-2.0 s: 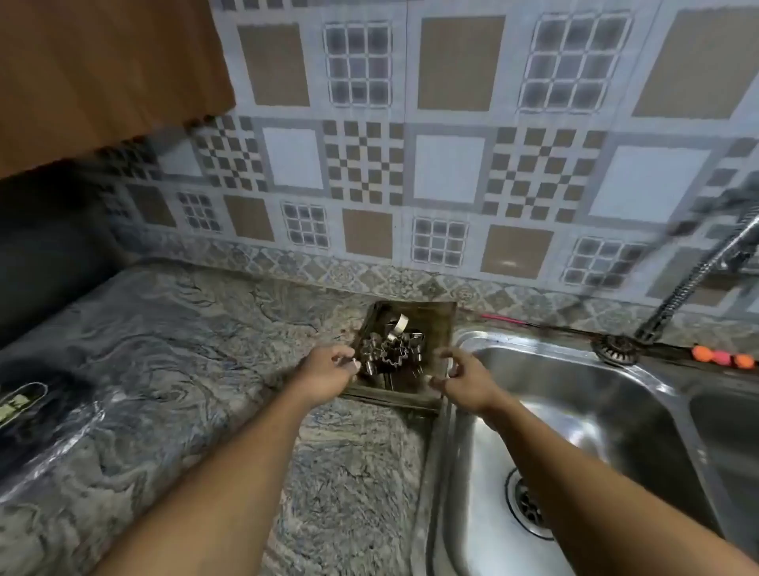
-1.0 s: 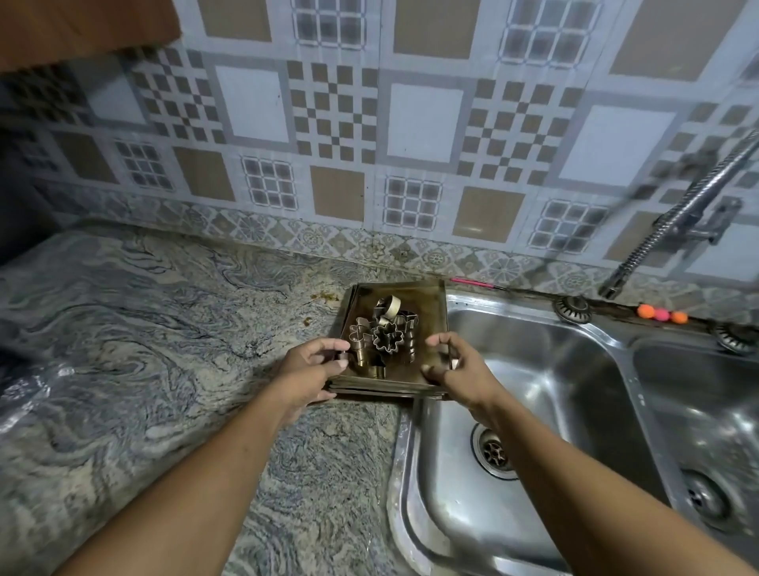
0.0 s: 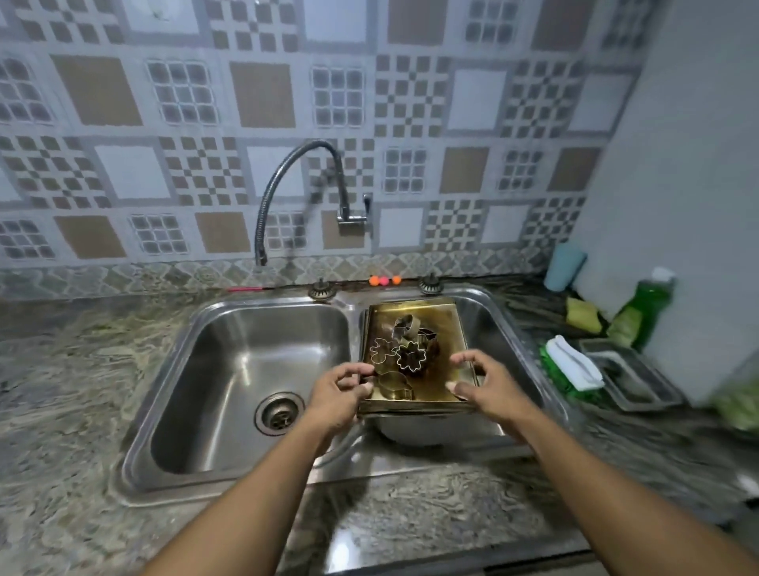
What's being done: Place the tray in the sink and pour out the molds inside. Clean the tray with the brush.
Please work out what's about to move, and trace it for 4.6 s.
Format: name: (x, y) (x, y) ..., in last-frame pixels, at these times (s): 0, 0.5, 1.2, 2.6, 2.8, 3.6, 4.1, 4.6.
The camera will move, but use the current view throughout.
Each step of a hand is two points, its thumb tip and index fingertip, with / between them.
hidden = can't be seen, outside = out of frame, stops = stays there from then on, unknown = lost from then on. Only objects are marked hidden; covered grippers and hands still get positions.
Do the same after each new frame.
stained metal baking tray: (415, 353) (451, 358) (455, 376) (423, 336) (423, 335) (437, 352) (490, 343) (515, 339)
stained metal baking tray: (415, 411) (455, 402) hidden hidden hidden hidden hidden hidden
bunch of metal cookie molds: (402, 350) (443, 359) (447, 377) (419, 368) (419, 372) (418, 394) stops
white scrub brush with green bristles: (572, 366) (572, 366) (572, 366) (572, 366) (572, 366) (572, 366) (564, 362) (616, 342)
left hand: (369, 392)/(375, 374) (423, 394)/(427, 377) (428, 411)/(433, 394) (394, 351)/(399, 348) (396, 357)/(398, 353) (411, 354)/(410, 351) (452, 336)/(449, 317) (481, 331)/(472, 314)
right hand: (447, 387)/(448, 364) (481, 382)/(477, 363) (494, 385)/(486, 375) (449, 353)/(434, 340) (448, 348)/(436, 339) (467, 356)/(465, 344) (567, 355)/(574, 339) (623, 332)/(617, 319)

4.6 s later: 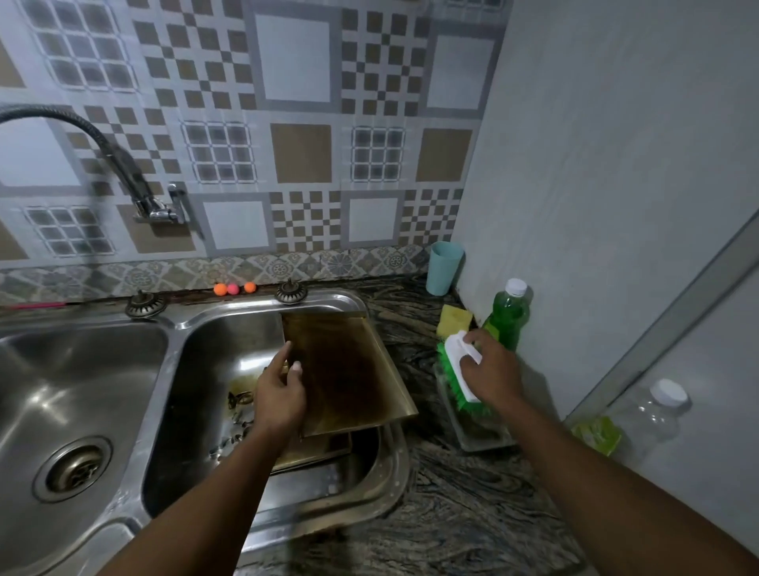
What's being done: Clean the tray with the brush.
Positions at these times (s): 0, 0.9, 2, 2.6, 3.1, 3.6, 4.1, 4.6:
stained metal baking tray: (344, 371) (309, 370) (154, 346) (190, 352) (267, 373) (274, 372) (336, 382) (310, 390)
white scrub brush with green bristles: (460, 369) (364, 334) (195, 374) (303, 360) (307, 345) (298, 370) (468, 386) (463, 377)
left hand: (296, 364)/(292, 342) (262, 356)/(261, 326) (123, 342)/(121, 311) (126, 348)/(128, 320) (232, 347)/(215, 330) (268, 357)/(245, 325) (323, 350)/(315, 312) (296, 353)/(292, 316)
right hand: (466, 359)/(464, 341) (378, 310)/(375, 307) (204, 355)/(199, 355) (313, 335)/(312, 334) (294, 351)/(295, 347) (282, 393)/(290, 362) (472, 370)/(469, 358) (473, 362)/(473, 351)

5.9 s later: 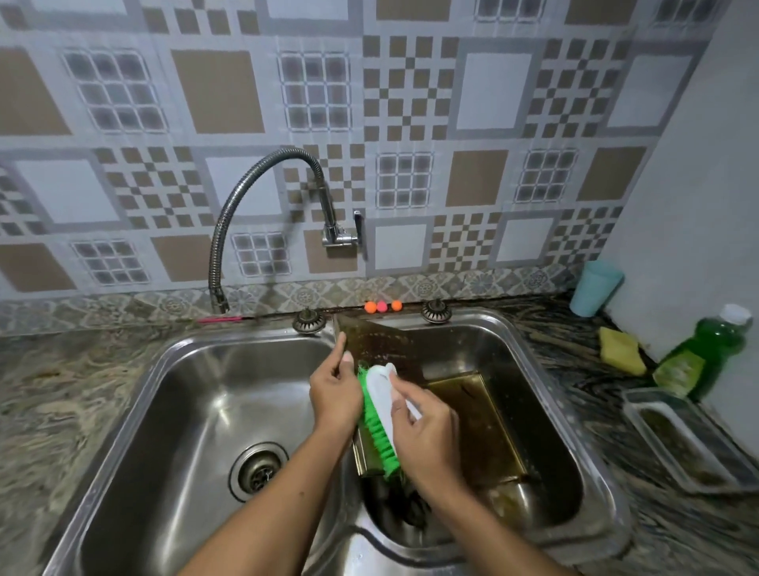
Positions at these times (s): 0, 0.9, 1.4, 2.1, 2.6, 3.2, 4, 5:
stained metal baking tray: (382, 362) (425, 404) (463, 376) (296, 383) (236, 459) (254, 474) stops
stained metal baking tray: (477, 430) (477, 430) (477, 430) (477, 430) (477, 430) (477, 430) (468, 422) (488, 395)
white scrub brush with green bristles: (384, 416) (483, 389) (509, 354) (362, 363) (273, 428) (306, 400) (508, 425) (520, 399)
left hand: (345, 359)/(342, 339) (397, 360)/(385, 335) (478, 357)/(451, 329) (234, 409)/(243, 383) (176, 465)/(187, 440) (240, 424)/(242, 403) (451, 463)/(448, 456) (459, 409)/(445, 378)
right hand: (401, 398)/(395, 379) (483, 385)/(473, 362) (503, 406)/(486, 367) (348, 378)/(348, 362) (274, 440)/(268, 430) (317, 392)/(309, 385) (510, 421)/(504, 410) (526, 391)/(518, 378)

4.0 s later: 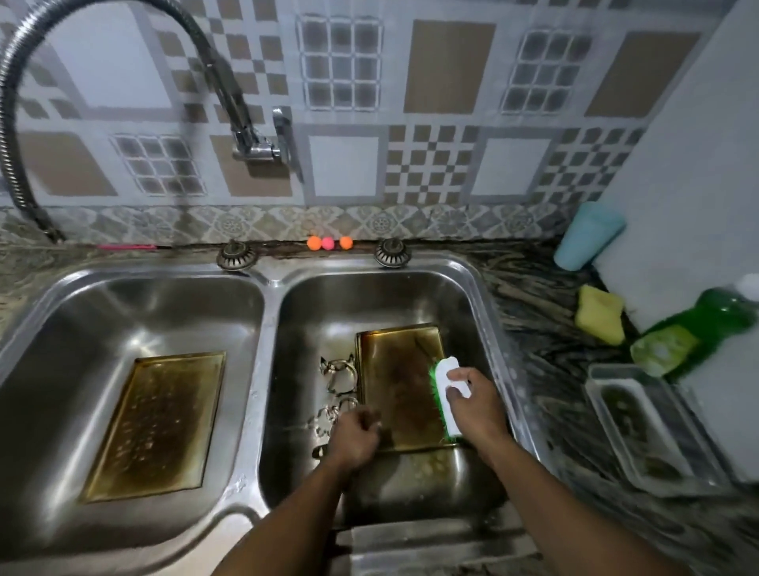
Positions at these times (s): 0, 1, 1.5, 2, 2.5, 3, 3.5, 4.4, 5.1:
stained metal baking tray: (403, 387) (415, 362) (442, 318) (470, 329) (474, 340) (465, 333) (414, 347) (283, 292) (346, 315)
white scrub brush with green bristles: (448, 394) (463, 370) (507, 333) (609, 372) (640, 420) (650, 398) (396, 272) (311, 336) (444, 369)
left hand: (380, 428)/(380, 419) (389, 374)/(380, 338) (406, 358)/(413, 301) (439, 363)/(445, 309) (446, 365)/(450, 315) (436, 352)/(432, 303) (375, 340)/(372, 288) (243, 315)/(231, 270) (275, 324)/(274, 286)
right hand: (451, 389)/(447, 377) (472, 360)/(466, 345) (521, 324)/(515, 308) (627, 358)/(622, 349) (653, 414)/(652, 405) (686, 375)/(675, 375) (417, 253)/(413, 253) (324, 320)/(317, 325) (441, 315)/(436, 328)

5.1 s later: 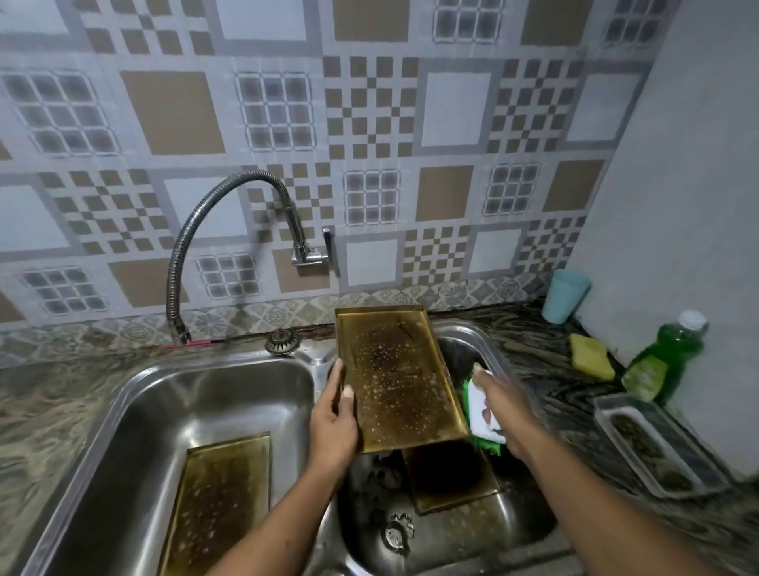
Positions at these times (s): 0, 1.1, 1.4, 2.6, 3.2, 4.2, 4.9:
stained metal baking tray: (396, 378) (466, 425) (491, 426) (451, 445) (366, 426) (382, 413) (374, 387)
white scrub brush with green bristles: (483, 413) (498, 394) (618, 407) (432, 370) (385, 413) (416, 457) (411, 376)
left hand: (349, 390)/(343, 359) (455, 395)/(425, 356) (475, 393)/(462, 359) (411, 382)/(404, 356) (331, 379)/(326, 357) (348, 384)/(339, 367) (379, 368)/(351, 344)
right hand: (473, 368)/(468, 380) (498, 413)/(495, 409) (627, 391)/(621, 383) (451, 354)/(444, 353) (395, 390)/(389, 387) (425, 435)/(421, 440) (405, 427)/(397, 396)

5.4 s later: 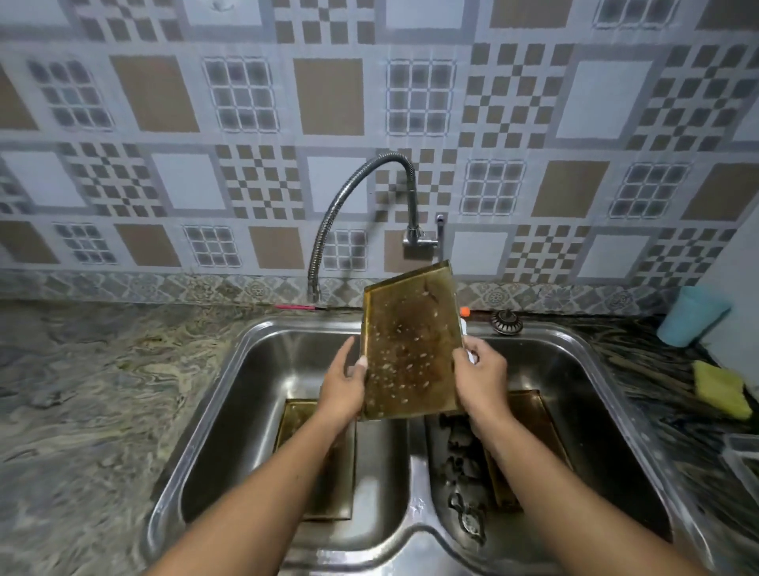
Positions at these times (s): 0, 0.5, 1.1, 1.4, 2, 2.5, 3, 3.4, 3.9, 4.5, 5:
stained metal baking tray: (410, 344) (308, 434) (316, 452) stops
stained metal baking tray: (528, 439) (528, 439) (528, 439) (528, 439) (528, 439) (538, 444) (536, 436) (543, 415) (516, 388) (576, 405) (659, 423)
white scrub brush with green bristles: (467, 344) (361, 410) (378, 413) (467, 380) (584, 451) (584, 453) (587, 452) (595, 448) (611, 428) (646, 412) outside
left hand: (362, 357)/(354, 336) (256, 430)/(262, 408) (302, 429)/(291, 406) (397, 383)/(404, 369) (532, 472)/(511, 455) (519, 471)/(511, 458) (526, 461)/(512, 443) (531, 441)/(512, 391) (485, 413)/(487, 350) (543, 367)/(524, 327) (614, 381)/(602, 344)
right hand: (456, 351)/(451, 340) (361, 410)/(358, 402) (391, 407)/(381, 397) (481, 380)/(471, 369) (592, 448)/(585, 437) (593, 446)/(584, 437) (596, 446)/(588, 437) (608, 439)/(598, 430) (615, 423)/(609, 415) (631, 417)/(620, 428) outside

